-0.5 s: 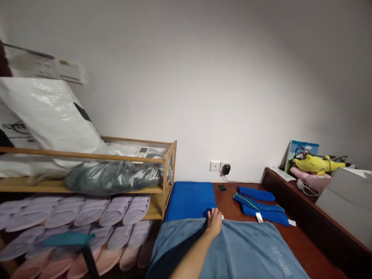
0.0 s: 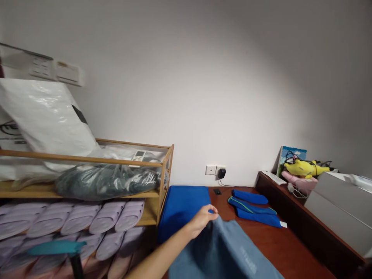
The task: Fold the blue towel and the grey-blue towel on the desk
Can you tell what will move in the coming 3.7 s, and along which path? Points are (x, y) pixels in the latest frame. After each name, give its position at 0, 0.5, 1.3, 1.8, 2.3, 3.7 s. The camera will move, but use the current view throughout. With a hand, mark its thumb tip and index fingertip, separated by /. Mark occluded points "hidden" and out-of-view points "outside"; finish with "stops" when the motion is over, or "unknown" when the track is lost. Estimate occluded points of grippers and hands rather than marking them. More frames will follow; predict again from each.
grey-blue towel: (221, 254) outside (200, 231) (195, 231) (190, 234) outside
left hand: (219, 215)/(219, 214) (180, 233)/(185, 219) (155, 197)/(158, 194) (153, 193)/(156, 191) (148, 194)/(151, 193) (139, 247)/(138, 248)

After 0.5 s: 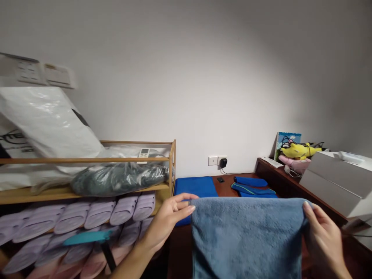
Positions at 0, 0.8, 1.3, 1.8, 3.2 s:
grey-blue towel: (247, 239) (211, 207) (207, 208) (202, 210) (210, 257)
left hand: (196, 207)/(198, 198) (169, 183)/(171, 181) (167, 180)/(169, 179) (162, 182)/(164, 181) (162, 224)/(160, 225)
right hand: (298, 202)/(291, 195) (256, 180)/(252, 176) (251, 176)/(247, 174) (244, 184)/(242, 180) unknown

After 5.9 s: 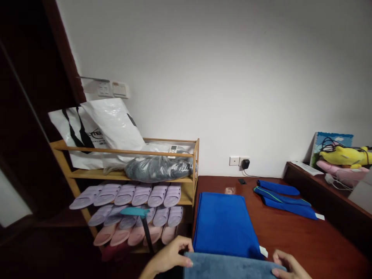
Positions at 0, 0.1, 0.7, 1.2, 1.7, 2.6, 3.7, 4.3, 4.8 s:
grey-blue towel: (231, 268) (232, 265) (233, 247) (227, 233) (227, 221) (224, 228) (230, 274) (230, 267) (229, 268)
left hand: (193, 268)/(188, 255) (192, 259)/(186, 249) (190, 204)/(186, 203) (202, 186)/(197, 188) (204, 181)/(203, 182) (216, 217)/(215, 207) (215, 274)/(222, 255) outside/(226, 260) outside/(226, 261)
right hand: (275, 265)/(281, 267) (278, 259)/(281, 260) (279, 208)/(276, 205) (258, 191)/(259, 192) (253, 187)/(251, 189) (233, 216)/(234, 207) outside/(254, 272) outside outside

